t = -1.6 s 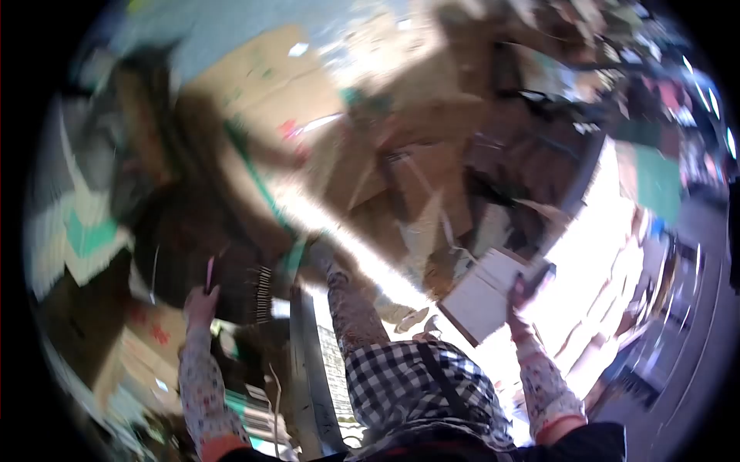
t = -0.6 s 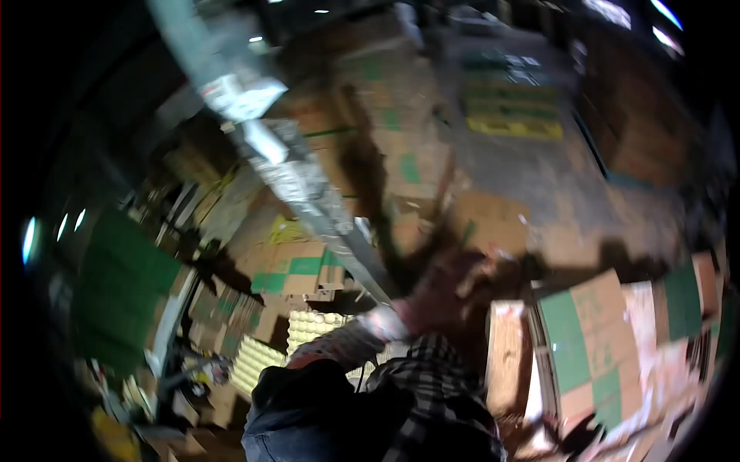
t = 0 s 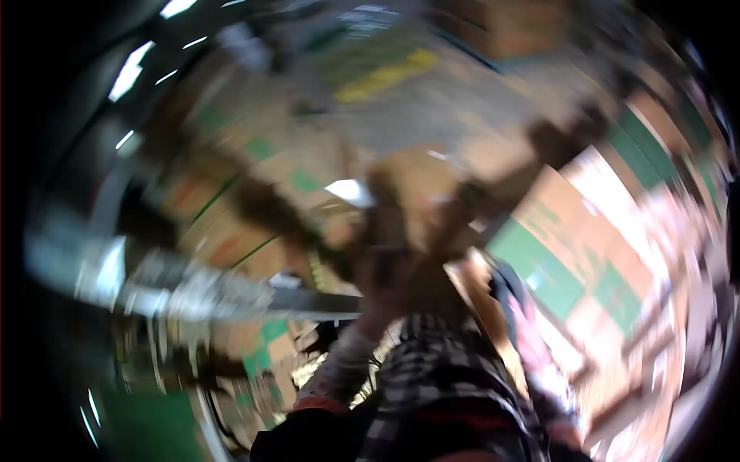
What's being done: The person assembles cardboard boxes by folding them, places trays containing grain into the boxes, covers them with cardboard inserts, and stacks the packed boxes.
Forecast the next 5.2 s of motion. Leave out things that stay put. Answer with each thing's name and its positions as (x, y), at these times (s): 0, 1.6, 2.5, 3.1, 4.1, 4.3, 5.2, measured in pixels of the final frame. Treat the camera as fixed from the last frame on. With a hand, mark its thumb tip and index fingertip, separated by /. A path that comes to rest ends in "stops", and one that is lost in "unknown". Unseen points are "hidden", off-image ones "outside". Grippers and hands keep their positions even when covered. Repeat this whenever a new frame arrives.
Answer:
bundle of flattened green and brown boxes: (567, 260) (559, 269) (520, 304) stops
small knife: hidden (635, 283) (587, 334) (552, 361) hidden hidden hidden
white plastic strap: hidden (524, 252) (524, 252) (524, 252) (404, 250) (452, 243) hidden
green and brown cardboard box: (569, 254) (569, 254) (569, 254) (569, 254) (569, 254) (569, 254) (635, 250)
left hand: (408, 265)/(397, 258) (521, 268)/(531, 264) (228, 343)/(237, 333) (464, 262)/(449, 241) (350, 258)/(356, 252) (497, 178)/(499, 182) (601, 132)/(603, 133)
right hand: (508, 297)/(504, 272) (636, 289)/(635, 294) (448, 316)/(445, 303) (552, 369)/(555, 363) (575, 385)/(573, 383) (615, 334)/(609, 326) (697, 338)/(699, 346)

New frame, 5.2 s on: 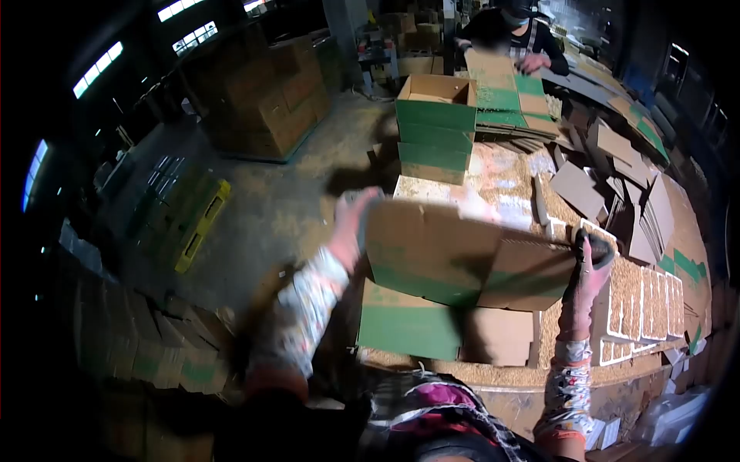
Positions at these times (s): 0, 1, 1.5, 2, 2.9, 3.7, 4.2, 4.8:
green and brown cardboard box: (468, 254) (488, 273) (507, 264) (501, 271) (511, 266) (523, 260) (502, 257) (484, 251)
white foam tray of grain: (622, 300) (622, 300) (622, 300) (609, 287) (501, 245) (512, 266) hidden hidden
grey cardboard insert: hidden hidden hidden hidden hidden (639, 218) (493, 263) (495, 265)
left hand: (374, 196)/(378, 193) (445, 254)/(448, 236) (455, 244)/(454, 208) (449, 253)/(440, 220) (463, 226)/(450, 195) (468, 242)/(471, 215) (470, 269)/(473, 260) (450, 249)/(443, 255)
right hand: (583, 239)/(592, 237) (556, 292)/(544, 273) (590, 305)/(594, 302) (625, 324)/(613, 314) (549, 275)/(558, 293) (622, 231)/(630, 221) (509, 262)/(513, 237) (530, 266)/(529, 259)

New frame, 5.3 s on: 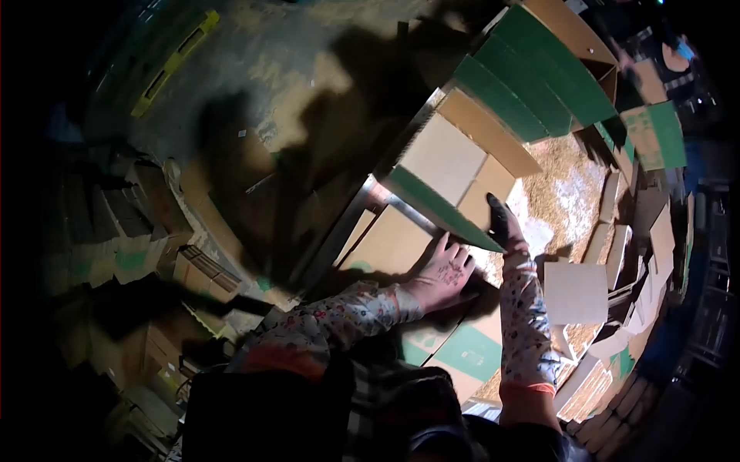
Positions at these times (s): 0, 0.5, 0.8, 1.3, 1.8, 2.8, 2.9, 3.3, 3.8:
green and brown cardboard box: (457, 173) (473, 166) stops
green and brown cardboard box: (422, 295) (483, 414) outside (491, 426) (493, 437) (482, 355) (495, 359) (498, 424) (503, 345)
white foam tray of grain: (550, 390) (550, 390) (550, 390) (550, 390) (550, 390) (539, 400) (546, 391) (533, 389) (502, 361)
left hand: (474, 285)/(469, 256) (447, 373)/(428, 321) (467, 422)/(473, 393) (457, 387)/(479, 327) (431, 409)/(452, 373) (464, 404)/(478, 361) (469, 379)/(487, 336) (486, 366)/(509, 322) (475, 364)/(506, 323)
right hand: (498, 202)/(496, 198) (592, 393)/(593, 369) (583, 425)/(601, 414) (563, 419)/(573, 384) (552, 434)/(556, 421) (518, 427)/(524, 419) (520, 427)/(531, 419) (570, 415)/(572, 395) (594, 344)/(599, 365)

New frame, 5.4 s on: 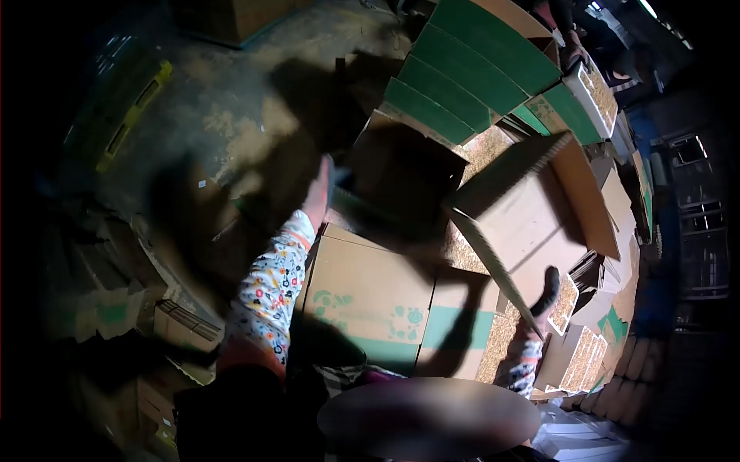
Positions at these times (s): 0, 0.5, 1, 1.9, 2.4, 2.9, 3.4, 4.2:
green and brown cardboard box: (534, 225) (404, 154) stops
green and brown cardboard box: (393, 300) (397, 310) (529, 403) (487, 394) (434, 329) (450, 345) (466, 387) (461, 309)
white foam tray of grain: hidden hidden hidden (558, 420) (558, 420) (543, 391) (502, 370) (460, 317)
grey cardboard insert: (532, 237) (403, 154) stops
left hand: (327, 161)/(339, 167) (339, 222)/(314, 215) (445, 364)/(438, 335) (394, 378)/(398, 338) (414, 273)/(417, 243) (411, 301)/(431, 280) (470, 298)/(477, 288) (453, 280)/(451, 258)
right hand: (547, 279)/(543, 266) (493, 274)/(507, 274) (567, 370)/(588, 349) (557, 386)/(527, 361) (508, 393)/(515, 394) (498, 407)/(523, 394) (529, 357)/(516, 360) (634, 282)/(639, 280)

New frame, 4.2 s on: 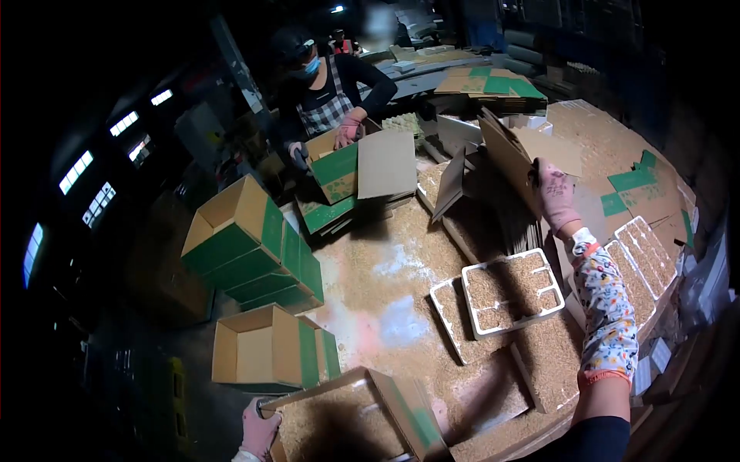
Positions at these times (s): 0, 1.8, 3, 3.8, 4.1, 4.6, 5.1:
green and brown cardboard box: (341, 422) (281, 329) (241, 341) stops
green and brown cardboard box: hidden (323, 438) (329, 455) (351, 460) (314, 449) (338, 435) (330, 437)
white foam tray of grain: (512, 291) (512, 291) (512, 291) (512, 291) (512, 291) (508, 293) (463, 317)
grey cardboard insert: (509, 156) (261, 345) (228, 346) stops
left hand: (278, 415)/(271, 403) (238, 382)/(240, 377) outside outside/(297, 455) (252, 448)/(230, 426) (274, 427)/(256, 406) (268, 430)/(254, 409)
right hand: (536, 178)/(538, 166) (329, 345)/(336, 325) (369, 398)/(399, 360) (434, 435)/(435, 400) (366, 435)/(365, 420) (540, 294)/(553, 291) (480, 355)/(498, 336)

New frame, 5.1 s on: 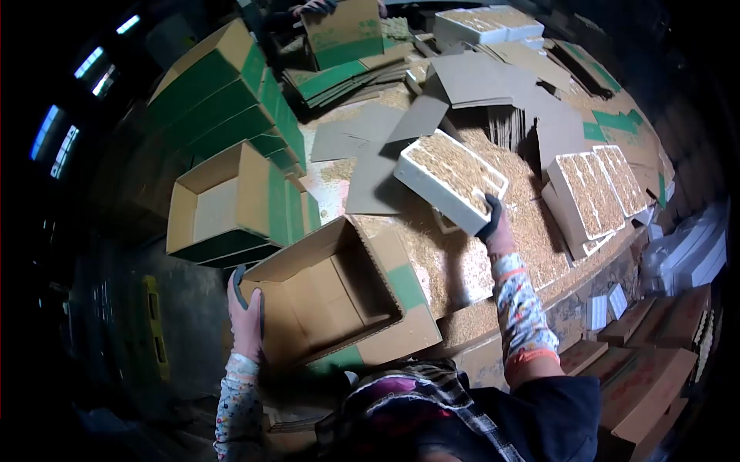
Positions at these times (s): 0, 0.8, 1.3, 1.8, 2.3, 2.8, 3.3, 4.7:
green and brown cardboard box: (321, 295) (310, 288) (325, 283) (292, 304) (318, 282) (315, 293) (235, 147) (181, 203)
green and brown cardboard box: hidden hidden hidden hidden hidden hidden (280, 325) (261, 370)
white foam tray of grain: (451, 179) (309, 284) (331, 281) hidden hidden hidden hidden hidden
grey cardboard insert: (419, 119) (419, 119) (388, 124) (299, 293) (311, 289) (319, 294) (204, 164) (177, 199)
left hand: (257, 291)/(241, 268) (254, 287)/(242, 250) (266, 276)/(246, 250) (254, 292)/(226, 268) (326, 323)/(316, 281) (286, 293)/(277, 283) (182, 261)/(187, 252) (264, 394)/(306, 382)
right hand: (469, 213)/(486, 197) (347, 296)/(355, 251) (391, 136)/(399, 137) (292, 363)/(280, 323) (356, 306)/(349, 276) (363, 280)/(369, 244) (299, 189)/(311, 147) (296, 229)/(352, 176)

